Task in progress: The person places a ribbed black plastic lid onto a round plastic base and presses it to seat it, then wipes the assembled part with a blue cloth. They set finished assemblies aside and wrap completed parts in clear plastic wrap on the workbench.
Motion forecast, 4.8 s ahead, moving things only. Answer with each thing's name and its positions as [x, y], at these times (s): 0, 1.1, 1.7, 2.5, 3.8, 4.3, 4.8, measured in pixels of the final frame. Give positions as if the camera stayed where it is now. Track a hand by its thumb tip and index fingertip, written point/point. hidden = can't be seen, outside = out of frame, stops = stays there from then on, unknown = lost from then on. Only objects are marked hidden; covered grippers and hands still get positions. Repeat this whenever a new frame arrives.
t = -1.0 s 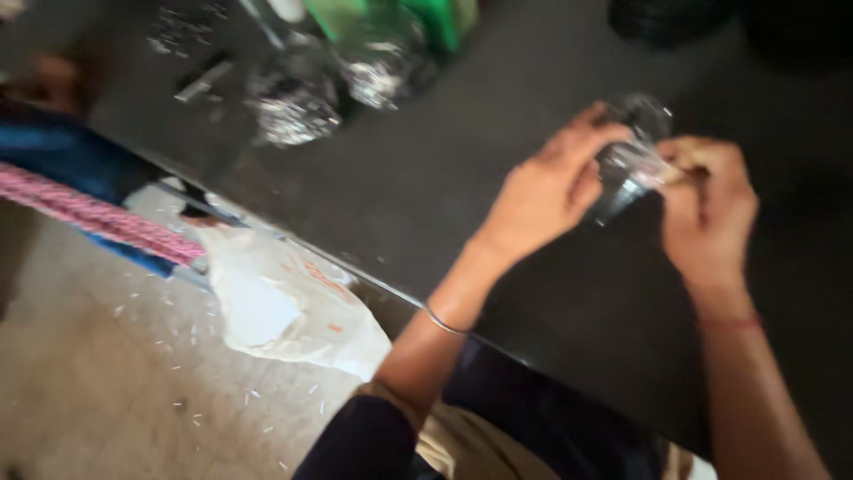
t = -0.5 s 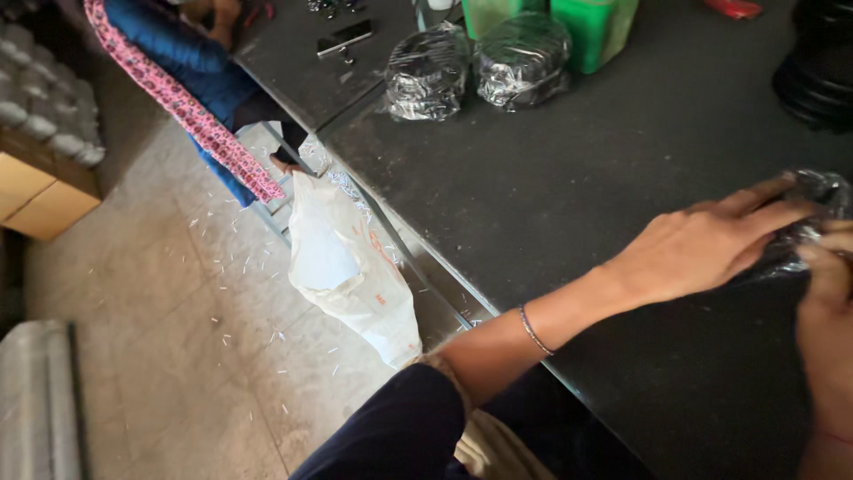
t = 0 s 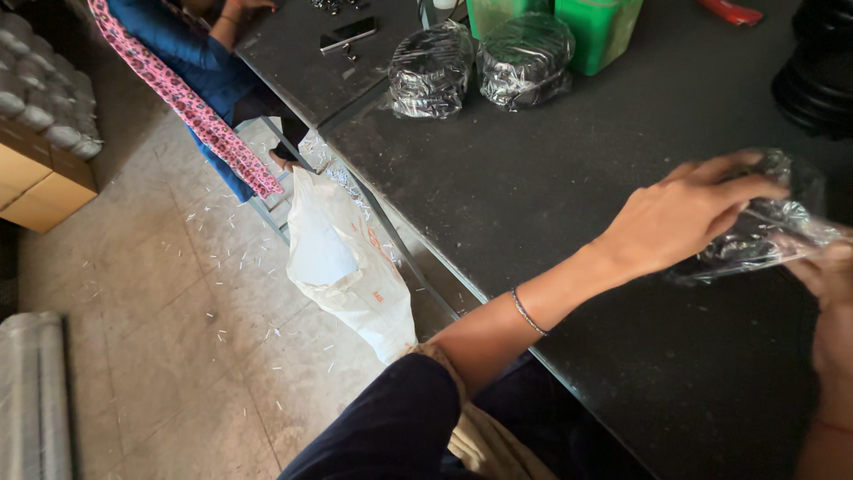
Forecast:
clear plastic bag: [757, 224] [727, 235] [716, 258] [753, 257] [680, 247] [682, 265] [689, 260]
round ribbed black plastic part: [733, 236] [711, 247] [689, 262] [719, 265] [630, 232] [629, 244] [633, 248]
left hand: [742, 212]/[780, 191] [746, 195]/[741, 182] [786, 230]/[789, 226] [740, 245]/[765, 216] [682, 193]/[679, 194] [718, 224]/[719, 223] [633, 160]/[616, 154]
right hand: [832, 240]/[801, 232] [743, 253]/[769, 256] [748, 251]/[833, 214] [826, 258]/[810, 280] [763, 266]/[771, 267] [742, 262]/[734, 271] [740, 290]/[750, 267]

